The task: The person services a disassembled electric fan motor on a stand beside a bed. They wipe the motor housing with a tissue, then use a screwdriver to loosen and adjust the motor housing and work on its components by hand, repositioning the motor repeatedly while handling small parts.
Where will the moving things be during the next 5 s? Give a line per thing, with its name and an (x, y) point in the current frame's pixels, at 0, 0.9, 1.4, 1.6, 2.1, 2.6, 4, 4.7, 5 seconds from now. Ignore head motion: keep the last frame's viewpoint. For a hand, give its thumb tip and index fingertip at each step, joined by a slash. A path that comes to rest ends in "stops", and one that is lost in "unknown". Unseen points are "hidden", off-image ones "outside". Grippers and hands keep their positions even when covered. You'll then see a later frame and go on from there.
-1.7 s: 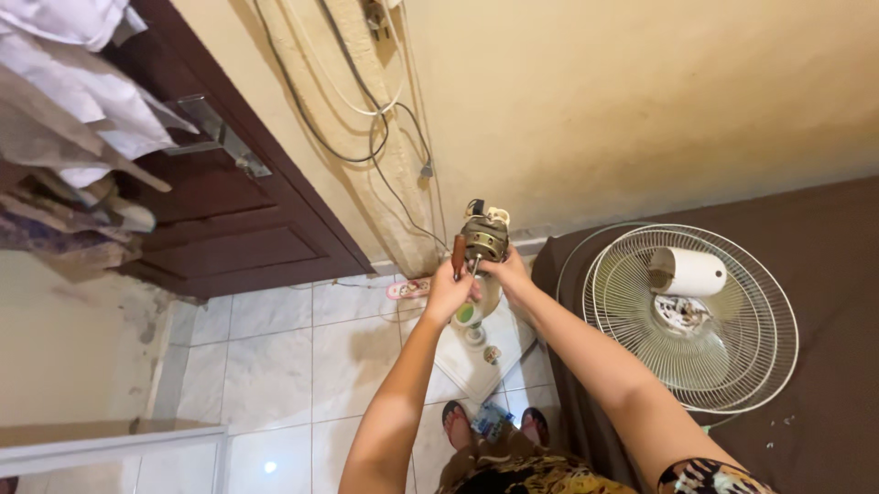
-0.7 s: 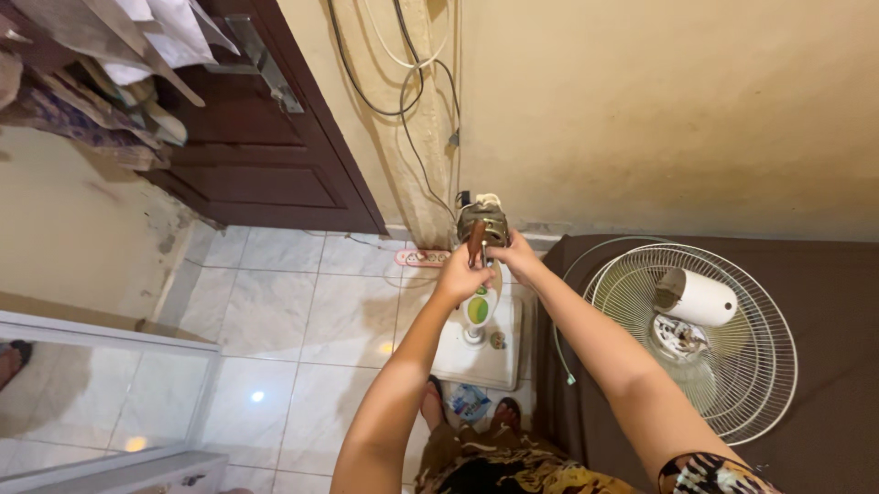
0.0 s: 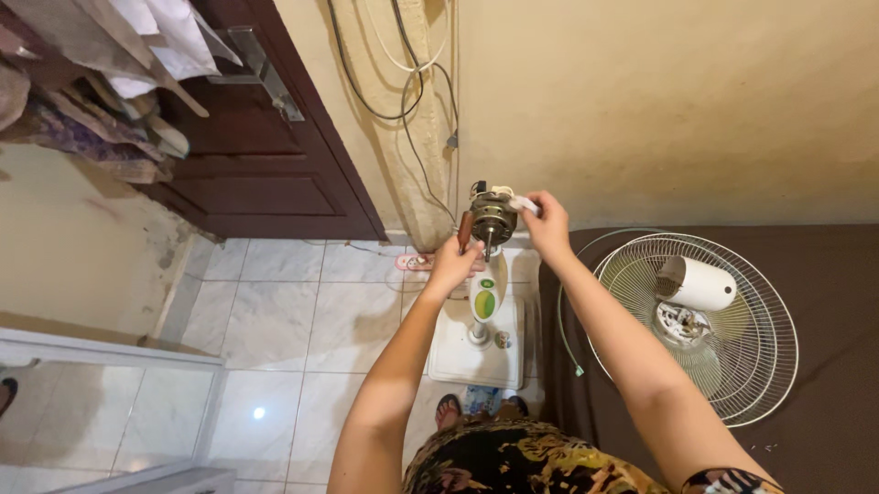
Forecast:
metal fan motor: (492, 215) (508, 212) (516, 215) (517, 217) (501, 215) stops
brown-handled screwdriver: (464, 232) (486, 226) (497, 229) (500, 230) (497, 249) (537, 312) (663, 343) (659, 321) (581, 266)
crumpled white tissue: (523, 204) (526, 243) (527, 265) (540, 273) (552, 276) (529, 291) (641, 338) (623, 318) (647, 312)
left hand: (483, 242)/(475, 246) (505, 237)/(504, 218) (513, 244)/(512, 224) (517, 247)/(516, 226) (504, 257)/(504, 255) (523, 312)/(526, 297) (563, 306)/(560, 302) (460, 254)/(460, 255) (475, 230)/(467, 213)
right hand: (516, 199)/(520, 191) (537, 233)/(530, 233) (535, 249)/(535, 253) (546, 260)/(547, 262) (562, 262)/(565, 257) (532, 286)/(529, 282) (633, 329)/(640, 329) (632, 306)/(642, 302) (580, 248)/(571, 256)

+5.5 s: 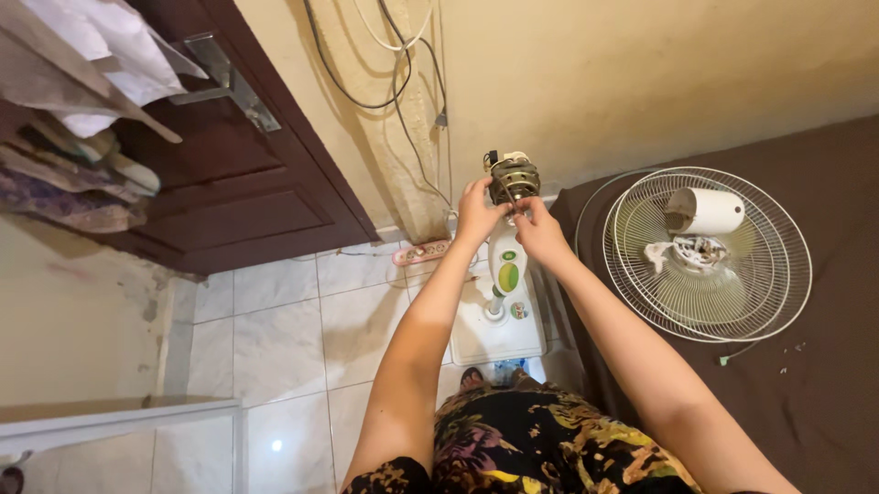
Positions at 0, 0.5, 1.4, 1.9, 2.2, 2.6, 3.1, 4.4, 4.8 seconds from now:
metal fan motor: (514, 178) (527, 179) (531, 178) (535, 178) (536, 176) (539, 177) stops
left hand: (513, 202)/(493, 172) (525, 203)/(510, 188) (530, 199)/(512, 181) (526, 200)/(510, 181) (526, 200)/(520, 155) (539, 207)/(516, 179) (536, 208)/(517, 184) (538, 213)/(520, 187) (544, 210)/(522, 183)
right hand: (513, 213)/(515, 204) (526, 224)/(529, 217) (528, 223)/(533, 212) (536, 230)/(533, 211) (532, 232)/(529, 200) (531, 235)/(534, 209) (531, 234)/(531, 212) (527, 219)/(526, 219) (525, 213)/(519, 221)

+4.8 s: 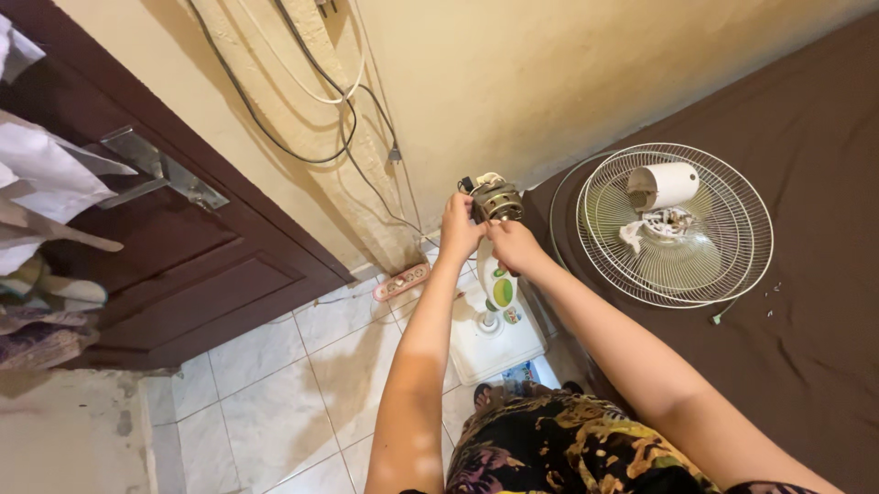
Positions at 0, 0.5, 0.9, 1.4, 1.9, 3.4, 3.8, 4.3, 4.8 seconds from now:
metal fan motor: (496, 200) (492, 202) (495, 203) (500, 205) (495, 204) (473, 201) (476, 200) (486, 198) (484, 197)
brown-handled screwdriver: hidden (498, 252) (495, 248) (503, 256) (493, 255) (532, 217) (540, 205) stops
left hand: (500, 218)/(473, 197) (469, 164)/(491, 178) (495, 174)/(486, 178) (494, 177)/(495, 187) (491, 173)/(495, 181) (467, 206)/(460, 215) (471, 205)/(461, 213) (467, 199)/(446, 201) (486, 216)/(468, 173)
right hand: (484, 227)/(480, 235) (483, 224)/(477, 227) (484, 220)/(475, 228) (486, 221)/(478, 235) (473, 225)/(471, 238) (508, 219)/(515, 216) (515, 207)/(523, 209) (516, 216)/(525, 213) (519, 209)/(530, 207)

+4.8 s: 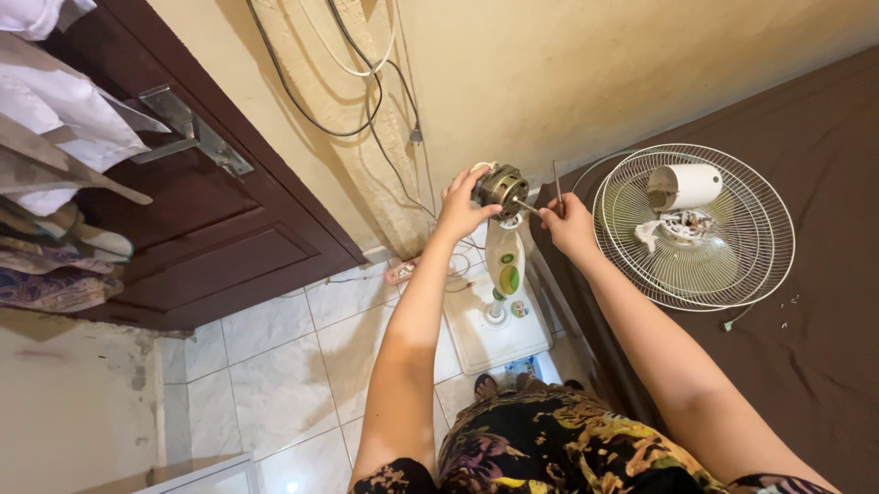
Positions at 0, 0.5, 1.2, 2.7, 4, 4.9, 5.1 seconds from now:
metal fan motor: (501, 189) (508, 184) (510, 183) (511, 189) (531, 178) (547, 186) (548, 187)
brown-handled screwdriver: (559, 198) (548, 220) (542, 222) (539, 189) hidden (546, 232) (545, 235)
left hand: (502, 209)/(487, 164) (490, 199)/(490, 172) (500, 228)/(485, 170) (507, 222)/(502, 215) (522, 201)/(516, 173) (539, 203)/(529, 175) (542, 204)/(532, 177)
right hand: (536, 204)/(547, 202) (536, 229)/(545, 223) (534, 235)/(538, 228) (531, 201)/(536, 185) (528, 224)/(524, 214) (559, 260)/(547, 246) (562, 260)/(551, 246)

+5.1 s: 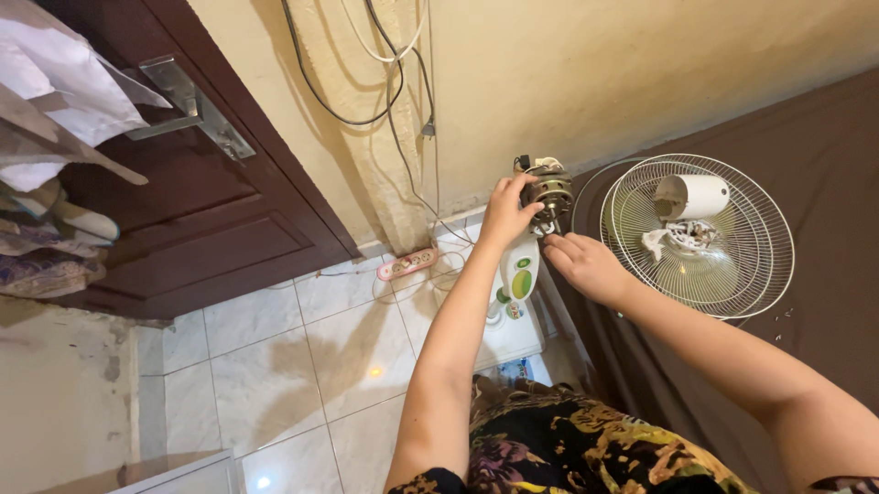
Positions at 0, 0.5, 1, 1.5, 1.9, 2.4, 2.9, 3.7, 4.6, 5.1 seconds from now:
metal fan motor: (548, 189) (549, 187) (547, 179) (548, 174) (548, 175) (550, 176) (550, 177) (556, 177) (516, 188) (514, 193)
left hand: (541, 206)/(533, 179) (540, 204)/(532, 177) (524, 186)/(524, 161) (524, 217)/(520, 212) (524, 217)/(522, 211) (530, 218)/(525, 223) (534, 223)/(527, 221) (535, 222)/(529, 212) (492, 179)/(486, 158) (507, 178)/(504, 168)
right hand: (561, 263)/(550, 249) (548, 235)/(553, 228) (525, 216)/(521, 207) (503, 218)/(497, 202) (487, 208)/(487, 208) (491, 205)/(487, 205) (496, 213)/(491, 205) (502, 197)/(505, 190) (509, 219)/(534, 221) (497, 243)/(513, 237)

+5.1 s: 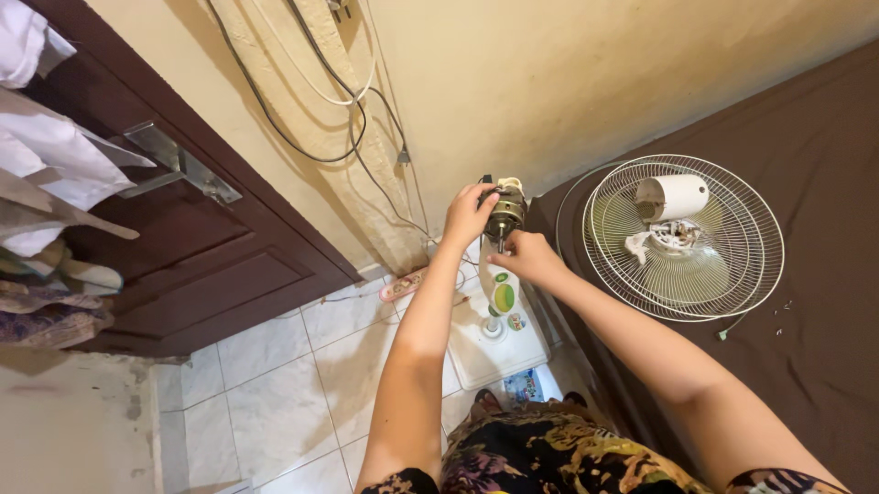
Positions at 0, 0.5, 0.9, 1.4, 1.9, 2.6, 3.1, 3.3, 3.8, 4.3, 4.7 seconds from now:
metal fan motor: (505, 207) (504, 208) (504, 209) (496, 208) (489, 208) (489, 207) (489, 208) (490, 207) (494, 209) (486, 212) (486, 214)
left hand: (497, 194)/(493, 184) (503, 246)/(490, 242) (500, 242)/(492, 240) (493, 239)/(489, 237) (487, 242)/(482, 241) (487, 243)/(482, 240) (486, 243)/(479, 240) (488, 240)/(484, 238) (488, 239)/(480, 235) (488, 247)/(481, 241) (493, 253)/(480, 250)
right hand: (493, 258)/(508, 250) (498, 254)/(509, 260) (507, 220)/(522, 201) (501, 218)/(511, 199) (493, 219)/(505, 201) (493, 219)/(504, 202) (494, 219)/(505, 201) (494, 218)/(505, 201) (497, 237)/(521, 193) (494, 230)/(500, 192) (494, 234)/(505, 194)

